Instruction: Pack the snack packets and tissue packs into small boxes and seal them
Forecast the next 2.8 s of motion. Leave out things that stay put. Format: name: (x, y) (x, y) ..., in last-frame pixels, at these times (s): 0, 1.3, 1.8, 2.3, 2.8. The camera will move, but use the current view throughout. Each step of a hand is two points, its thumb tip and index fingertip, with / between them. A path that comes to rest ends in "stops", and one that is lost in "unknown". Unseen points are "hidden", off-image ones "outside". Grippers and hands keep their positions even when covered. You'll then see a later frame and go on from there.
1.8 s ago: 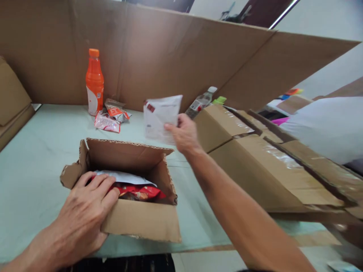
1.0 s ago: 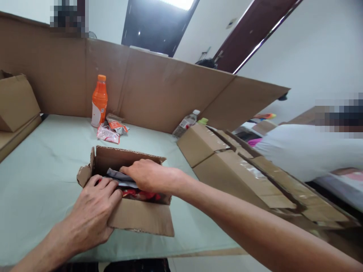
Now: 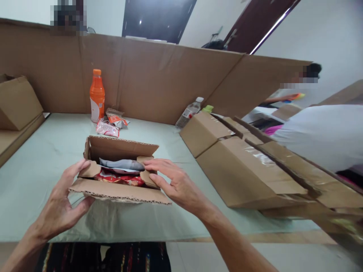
small taped cardboard box: (120, 172) (121, 174) (123, 177) (148, 160) (185, 129)
left hand: (90, 189)/(86, 160) (94, 167)/(102, 161) (91, 167)/(100, 163) (112, 158)/(110, 142) (118, 182)/(123, 174)
right hand: (150, 173)/(142, 172) (148, 177)/(140, 160) (142, 204)/(131, 175) (166, 178)/(160, 158) (187, 134)/(195, 125)

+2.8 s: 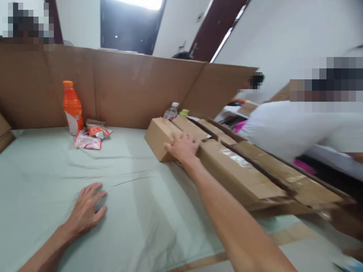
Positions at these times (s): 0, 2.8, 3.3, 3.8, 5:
small cardboard box with torn edges: (3, 125) hidden (78, 181) (77, 178) (77, 178)
orange and beige snack packet: (96, 129) (95, 134) (135, 161) (172, 235) outside
right hand: (168, 143)/(174, 134) (95, 139)/(97, 133) (142, 172)/(139, 165) (202, 259)/(189, 235) outside

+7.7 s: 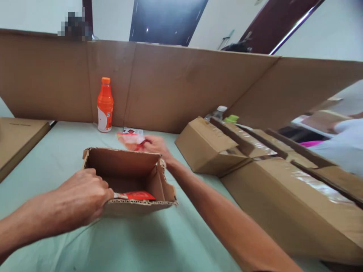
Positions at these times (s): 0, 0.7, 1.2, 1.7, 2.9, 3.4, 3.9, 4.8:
small cardboard box with torn edges: (129, 181) (128, 192) (131, 186) (131, 191) (129, 188) (128, 190) (127, 192) (121, 193)
pink snack packet: (131, 141) (119, 182) (119, 191) (119, 191) (119, 191) (119, 191) hidden hidden
white pouch with dark red squares: (134, 132) (134, 132) (134, 132) (133, 138) (192, 220) (139, 178) (118, 181) (123, 183)
left hand: (97, 202)/(98, 211) (99, 204)/(99, 212) (101, 207)/(104, 211) (109, 198)/(109, 204) (106, 209)/(125, 209) unknown
right hand: (139, 141)/(136, 144) (133, 177)/(124, 180) (137, 131)/(125, 134) (133, 150)/(135, 146) (204, 216)/(197, 217) (197, 203)/(171, 198) (140, 181)/(139, 189) (168, 196)/(157, 175)

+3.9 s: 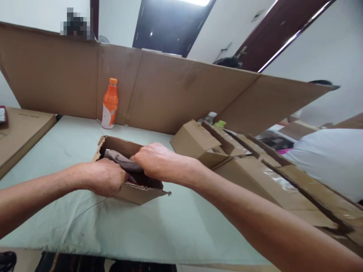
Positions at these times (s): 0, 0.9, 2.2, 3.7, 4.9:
small cardboard box with torn edges: (130, 172) (127, 170) (121, 167) (224, 178) (220, 178)
left hand: (112, 184)/(122, 189) (96, 176)/(97, 145) (101, 158)/(109, 153) (134, 195)/(139, 186) (135, 232)/(140, 208)
right hand: (142, 164)/(140, 171) (164, 173)/(156, 159) (136, 188)/(132, 164) (233, 189)/(250, 183) (166, 200)/(168, 187)

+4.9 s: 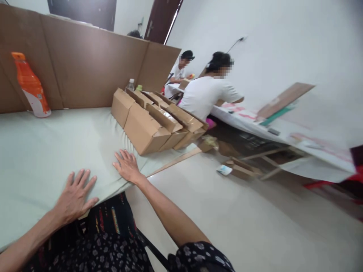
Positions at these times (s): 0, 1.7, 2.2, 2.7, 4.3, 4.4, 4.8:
right hand: (115, 163)/(115, 153) (157, 168)/(156, 160) (163, 172)/(162, 168) (161, 182)/(159, 169) (128, 222)/(121, 214) stops

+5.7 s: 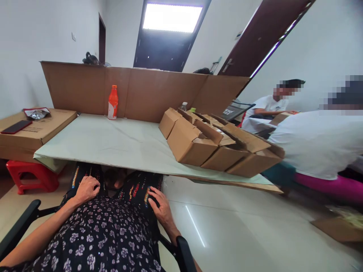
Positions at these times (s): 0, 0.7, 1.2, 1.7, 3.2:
left hand: (102, 187)/(102, 181) (101, 188)/(100, 182) (98, 185)/(98, 179) (100, 183)/(98, 178) (129, 154)/(129, 149)
right hand: (151, 199)/(147, 193) (149, 200)/(146, 194) (148, 197)/(144, 191) (146, 194)/(142, 186) (187, 185)/(179, 186)

